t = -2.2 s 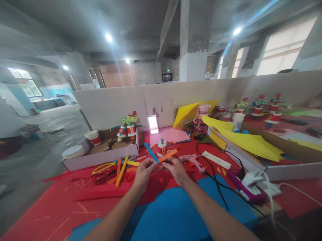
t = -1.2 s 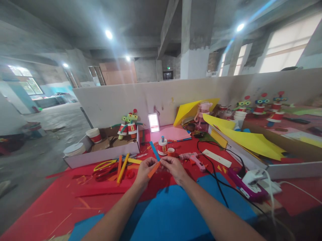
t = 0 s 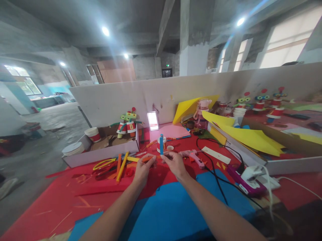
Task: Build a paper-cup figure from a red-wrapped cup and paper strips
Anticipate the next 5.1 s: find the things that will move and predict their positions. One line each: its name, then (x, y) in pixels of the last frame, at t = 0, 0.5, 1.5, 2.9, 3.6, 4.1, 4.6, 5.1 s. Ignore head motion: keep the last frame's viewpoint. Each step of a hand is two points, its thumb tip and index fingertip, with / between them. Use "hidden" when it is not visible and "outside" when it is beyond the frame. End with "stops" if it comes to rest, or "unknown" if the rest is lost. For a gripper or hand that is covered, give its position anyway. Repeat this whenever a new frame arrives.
left hand: (157, 157)/(156, 160) (159, 158)/(156, 162) (159, 159)/(156, 163) (161, 160)/(160, 160) (158, 158)/(155, 163) (148, 152)/(146, 155) (159, 159)/(157, 161) (160, 160)/(158, 162)

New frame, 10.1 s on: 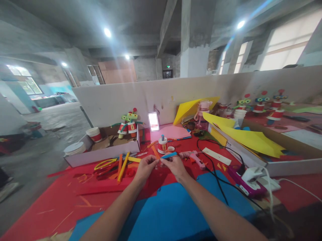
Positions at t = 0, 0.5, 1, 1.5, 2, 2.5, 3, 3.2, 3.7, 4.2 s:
left hand: (161, 160)/(158, 163) (161, 160)/(157, 163) (160, 159)/(157, 163) (160, 159)/(156, 162) (150, 152)/(150, 157) (160, 158)/(157, 162) (161, 160)/(157, 164) (160, 160)/(159, 163) (161, 160)/(161, 159) (162, 159)/(158, 162)

